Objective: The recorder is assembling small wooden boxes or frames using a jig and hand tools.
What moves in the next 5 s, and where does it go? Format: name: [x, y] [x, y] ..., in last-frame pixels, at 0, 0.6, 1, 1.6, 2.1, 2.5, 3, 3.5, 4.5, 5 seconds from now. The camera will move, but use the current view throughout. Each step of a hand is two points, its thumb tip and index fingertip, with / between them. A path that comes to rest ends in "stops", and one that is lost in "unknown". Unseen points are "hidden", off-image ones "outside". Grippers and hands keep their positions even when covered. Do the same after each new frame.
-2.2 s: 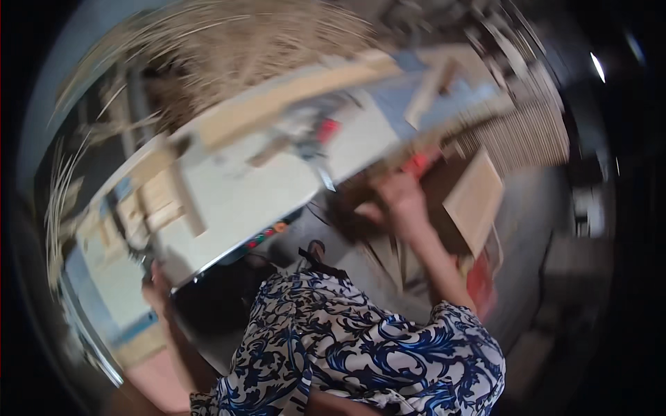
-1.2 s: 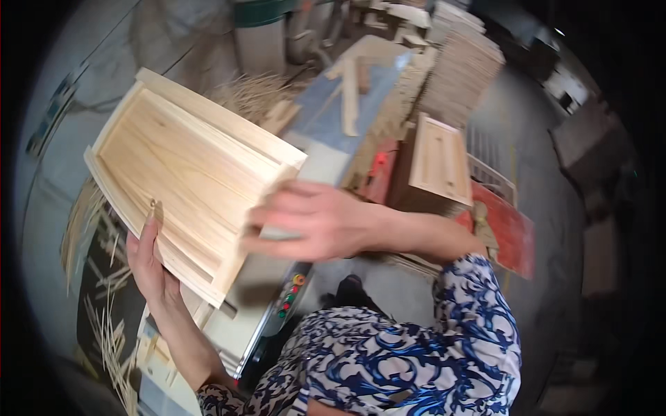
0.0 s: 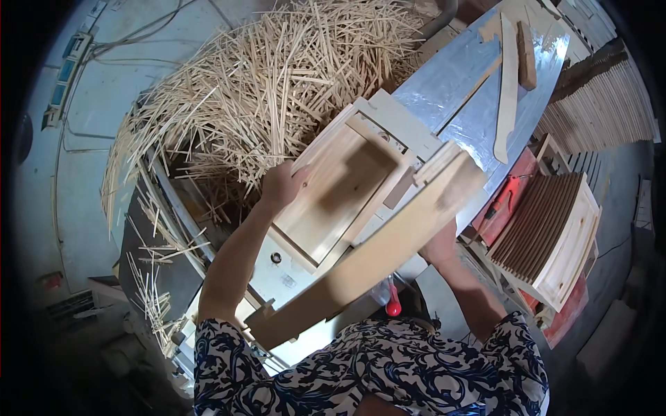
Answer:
framed wooden panel: [336, 189] [335, 167] [337, 164] [358, 162] stops
red-handled toggle clamp with wooden bar: [388, 291] [377, 240] [372, 202] [403, 181] stops
sliding saw table with white jig board: [395, 198] [395, 198] [395, 198] [324, 257] [321, 253] [294, 293] [244, 335] [239, 335] [245, 337] [237, 330]
left hand: [311, 171]/[302, 174] [355, 247]/[353, 217] [355, 251]/[352, 226] [297, 343]/[313, 338] [293, 343]/[305, 339] [265, 365]/[277, 362] [230, 372]/[247, 372] [266, 364]/[271, 358] [244, 371]/[260, 370] [255, 367]/[260, 366]
right hand: [422, 221]/[425, 205] [407, 293]/[419, 293] [419, 272]/[428, 271] [457, 139]/[472, 125] [447, 134]/[457, 134] [423, 176]/[435, 170] [334, 286]/[327, 269] [268, 335]/[253, 322] [367, 169]/[379, 160] [321, 182]/[327, 174]

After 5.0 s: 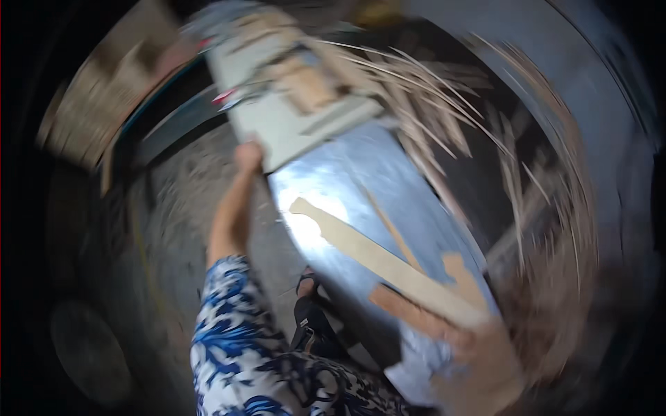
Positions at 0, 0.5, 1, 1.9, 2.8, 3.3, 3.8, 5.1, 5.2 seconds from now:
framed wooden panel: [255, 29] [255, 29] [255, 29] [255, 29] [255, 29] [255, 29] [381, 146] [138, 182] [137, 187]
red-handled toggle clamp with wooden bar: [250, 88] [250, 88] [250, 88] [452, 380] outside [442, 414] stops
red-handled toggle clamp with wooden bar: hidden hidden hidden [321, 204] [302, 205] [295, 236] stops
sliding saw table with white jig board: [317, 146] [430, 330] [439, 331] [416, 317] [213, 160] stops
left hand: [248, 144]/[247, 149] [397, 232]/[386, 225] [349, 325]/[332, 322] [309, 227]/[287, 232] [256, 181]/[260, 212] [242, 175]/[281, 204] [199, 207]/[211, 209] [89, 252]/[102, 247] [91, 246]/[105, 246]
right hand: [466, 308]/[469, 313] outside outside [434, 406]/[444, 401] outside [550, 402]/[584, 379] [458, 177]/[474, 174] [105, 149]/[113, 134] [110, 153]/[117, 140]

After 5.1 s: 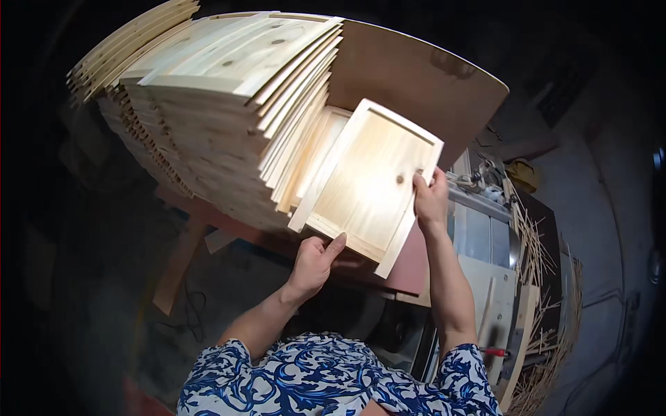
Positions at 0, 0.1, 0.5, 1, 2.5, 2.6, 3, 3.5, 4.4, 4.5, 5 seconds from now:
framed wooden panel: outside outside outside outside [532, 335] [500, 339] [471, 348] [466, 350] [497, 359] stops
framed wooden panel: [366, 185] [354, 178] [342, 170] hidden hidden hidden hidden hidden hidden hidden hidden
red-handled toggle clamp with wooden bar: [491, 354] [491, 354] [491, 354] [491, 354] [491, 354] [492, 355] [494, 346] [469, 347] [489, 352] stops
left hand: [346, 236]/[356, 242] [340, 224]/[350, 238] [316, 213]/[327, 232] [478, 303]/[464, 309] [524, 322]/[516, 321] [501, 358]/[499, 351] [483, 362]/[487, 356] [461, 361]/[454, 349] outside outside outside
right hand: [424, 174]/[432, 167] [405, 165]/[413, 159] [398, 197]/[409, 186] [401, 399]/[401, 397] [556, 358]/[558, 357] [531, 347]/[536, 344] [504, 352]/[508, 348] [505, 355]/[508, 351] outside outside unknown

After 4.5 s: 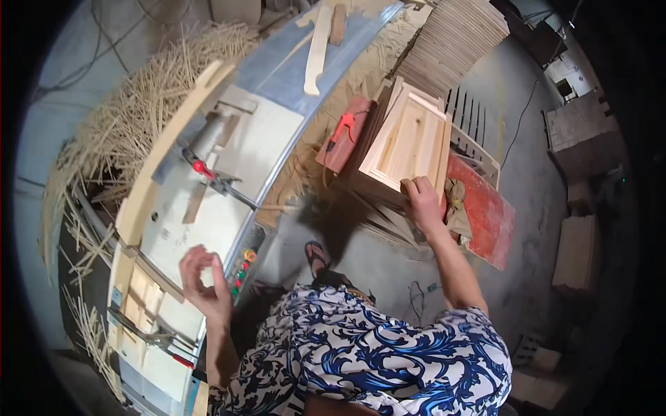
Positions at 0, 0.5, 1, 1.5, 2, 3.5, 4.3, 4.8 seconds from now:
framed wooden panel: [408, 140] [110, 192] [73, 194] [161, 170] [198, 161] [197, 169] stops
sliding saw table with white jig board: [213, 192] [213, 192] [213, 192] [213, 192] [213, 192] [219, 248] [202, 250] [200, 249]
left hand: [215, 262]/[203, 252] [75, 229]/[93, 209] [58, 218]/[61, 219] [148, 164]/[142, 168] [180, 148]/[173, 156] [203, 354]/[212, 343] [201, 343]/[222, 341] [196, 347]/[221, 347]
right hand: [418, 192]/[416, 176] [202, 246]/[166, 246] [255, 155]/[257, 138] [256, 161]/[259, 141] [255, 163]/[258, 144] [271, 117]/[286, 100] [285, 107]/[300, 103] [281, 114]/[285, 99]

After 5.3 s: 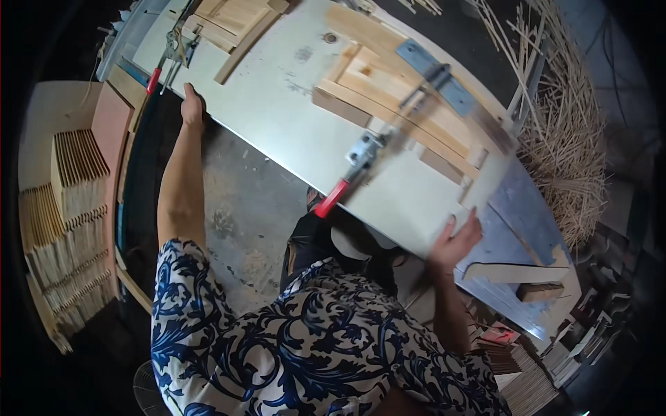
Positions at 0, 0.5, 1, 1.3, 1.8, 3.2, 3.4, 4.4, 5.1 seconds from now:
red-handled toggle clamp with wooden bar: [174, 44] [174, 44] [174, 44] [174, 44] [174, 44] [174, 44] [174, 44] [187, 38] [179, 37]
sliding saw table with white jig board: [333, 125] [462, 208] [504, 266] [500, 265] [512, 278] [439, 196] [396, 167] [282, 73] [297, 91]
left hand: [194, 85]/[204, 100] [405, 200]/[380, 197] [397, 184]/[368, 194] [372, 180]/[347, 185] [362, 170]/[347, 176] [385, 212]/[379, 224] [364, 254]/[358, 261] [198, 56]/[193, 72] [188, 148]/[194, 148]
right hand: [458, 219]/[481, 209] [500, 285]/[506, 269] [523, 336]/[525, 339] [521, 333]/[524, 334] [521, 335]/[524, 335] [553, 321]/[552, 323] [514, 271]/[519, 263] [369, 184]/[376, 188] [309, 235]/[315, 237]

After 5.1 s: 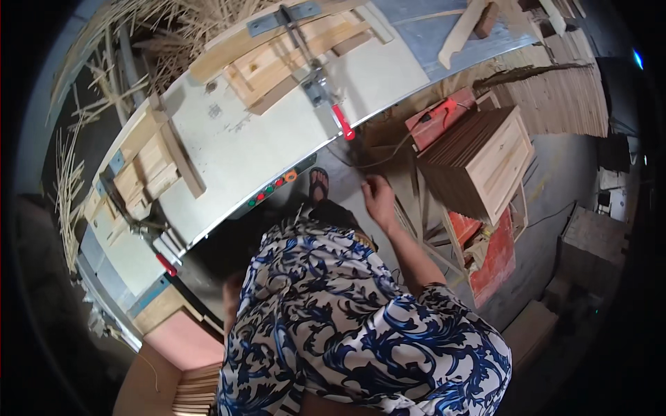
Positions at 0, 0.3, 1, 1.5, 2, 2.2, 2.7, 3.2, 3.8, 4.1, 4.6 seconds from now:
red air blow gun: [441, 111] [441, 111] [410, 115] [433, 214] [436, 267] [470, 297] [499, 337] [513, 337] [516, 318] [504, 340] [500, 336]
phone in brown case: hidden hidden hidden hidden [333, 252] [377, 243] [399, 243] [370, 254] [351, 251] [346, 249] [339, 255]
left hand: [246, 278]/[248, 273] [266, 250]/[264, 246] [261, 299]/[259, 292] [238, 261]/[239, 257] [320, 221]/[335, 221] [377, 206]/[384, 217] [428, 203]/[404, 229] [401, 213]/[376, 235] [378, 207]/[360, 231] [370, 205]/[352, 233] [361, 211]/[344, 238]
right hand: [370, 182]/[373, 179] [405, 150]/[413, 148] [408, 120]/[422, 119] [429, 206]/[419, 217] [430, 263]/[430, 268] [455, 296]/[455, 290] [486, 327]/[504, 318] [500, 317]/[519, 310] [504, 305]/[531, 299] [491, 322]/[520, 310] [488, 321]/[517, 310]

